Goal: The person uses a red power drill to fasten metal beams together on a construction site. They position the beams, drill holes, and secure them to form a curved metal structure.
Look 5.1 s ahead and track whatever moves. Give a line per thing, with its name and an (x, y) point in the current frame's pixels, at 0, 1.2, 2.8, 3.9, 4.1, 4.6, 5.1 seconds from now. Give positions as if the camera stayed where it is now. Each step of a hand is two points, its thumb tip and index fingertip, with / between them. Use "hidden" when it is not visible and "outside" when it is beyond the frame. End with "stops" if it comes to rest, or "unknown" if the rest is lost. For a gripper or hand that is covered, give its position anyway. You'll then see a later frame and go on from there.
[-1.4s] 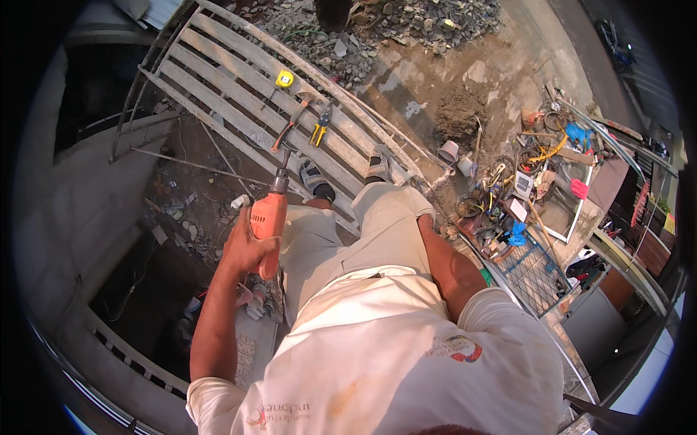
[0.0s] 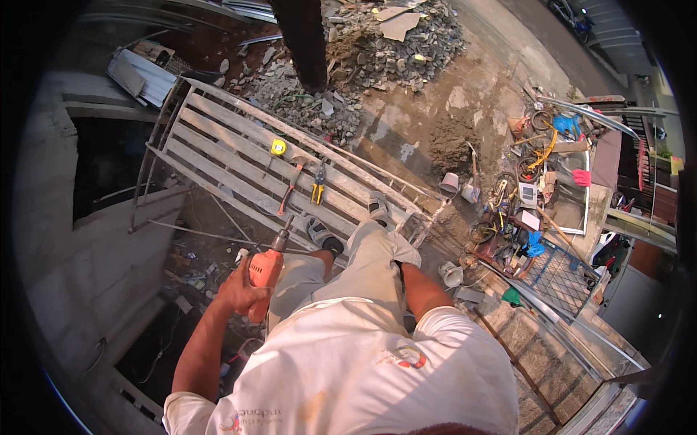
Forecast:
red power drill: (266, 269) (262, 264) (278, 230) (273, 231) (269, 226) (291, 102) (401, 54)
left hand: (269, 293)/(253, 260) (266, 287)/(243, 251) (285, 268)/(272, 210) (279, 268)/(262, 205) (278, 262)/(259, 199) (328, 144)/(264, 95) (361, 98)/(342, 43)
right hand: (391, 244)/(394, 242) (394, 240)/(398, 236) (397, 235)/(398, 233) (313, 151)/(305, 146) (313, 150)/(296, 136) (274, 220)/(316, 162) (390, 134)/(419, 92)

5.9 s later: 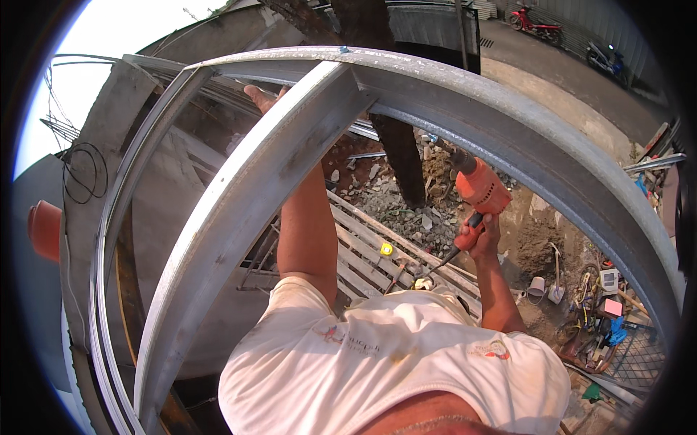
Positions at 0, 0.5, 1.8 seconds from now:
red power drill: (480, 186) (482, 190) (461, 197)
left hand: (250, 92)/(275, 76) (258, 81)/(275, 62) (286, 61)/(312, 50)
right hand: (491, 215)/(477, 210) (493, 215)/(479, 212) (456, 228)/(456, 216)

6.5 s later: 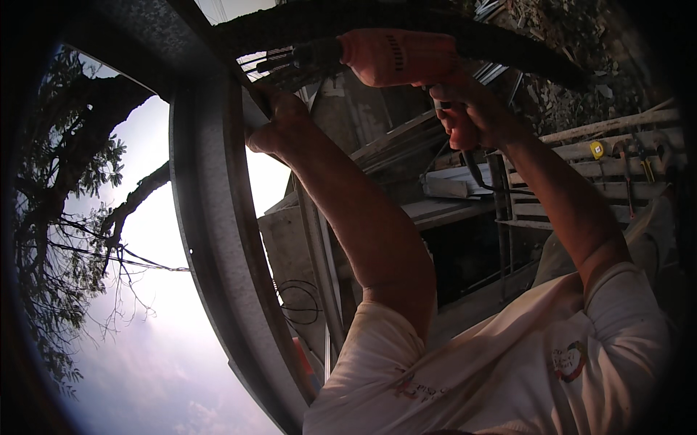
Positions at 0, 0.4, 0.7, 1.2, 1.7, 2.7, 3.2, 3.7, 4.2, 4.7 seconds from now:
red power drill: (392, 58) (395, 55) (411, 51) (409, 54) (412, 51) (408, 58) (409, 57) stops
right hand: (433, 91)/(436, 95) (432, 93)/(433, 76) (432, 94)/(439, 64) (429, 96)/(441, 62) (436, 96)/(442, 62) (439, 102)/(437, 71) (440, 100)/(437, 72) (440, 98)/(437, 69) stops

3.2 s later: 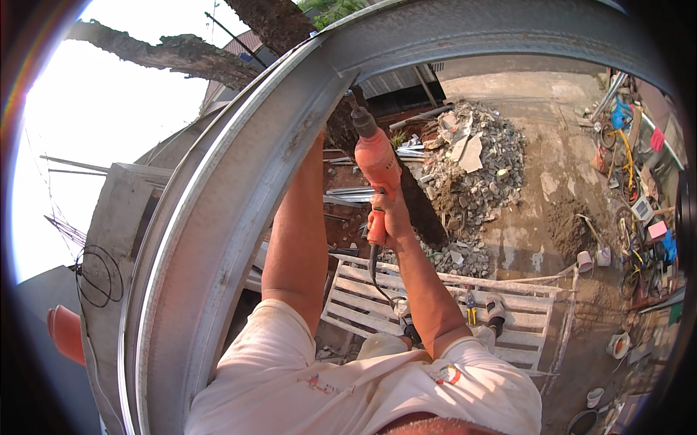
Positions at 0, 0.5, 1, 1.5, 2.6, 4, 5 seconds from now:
red power drill: (377, 162) (378, 162) (381, 162) (381, 162) (380, 161) (465, 188) (438, 190)
left hand: (272, 73)/(277, 62) (270, 73)/(276, 61) (268, 73)/(275, 61) (267, 76)/(274, 63) (264, 80)/(271, 66) (261, 118)/(270, 101) (448, 193)/(440, 182)
right hand: (374, 200)/(380, 182) (375, 199)/(382, 180) (378, 197)/(385, 179) (378, 198)/(385, 180) (377, 200)/(382, 182) (460, 215)/(461, 210) (488, 248)/(488, 242)

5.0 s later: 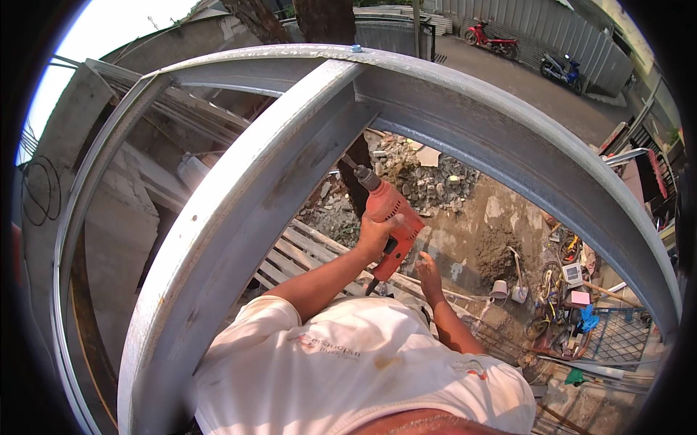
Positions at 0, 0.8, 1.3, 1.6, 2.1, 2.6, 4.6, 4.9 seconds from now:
red power drill: (391, 210) (359, 210) (359, 213) (355, 218) (355, 227) (356, 241) (362, 228) (363, 228)
left hand: (399, 217)/(395, 201) (364, 210)/(359, 193) (362, 215)/(362, 201) (358, 221)/(359, 205) (360, 232)/(360, 215) (361, 244)/(360, 226) (368, 241)/(372, 218) (368, 242)/(374, 216)
right hand: (415, 265)/(418, 257) (418, 311)/(418, 313) (410, 312)/(412, 314) (407, 308)/(410, 310) (405, 305)/(408, 307) (404, 300)/(408, 302) (420, 234)/(422, 238) (351, 141)/(358, 149)

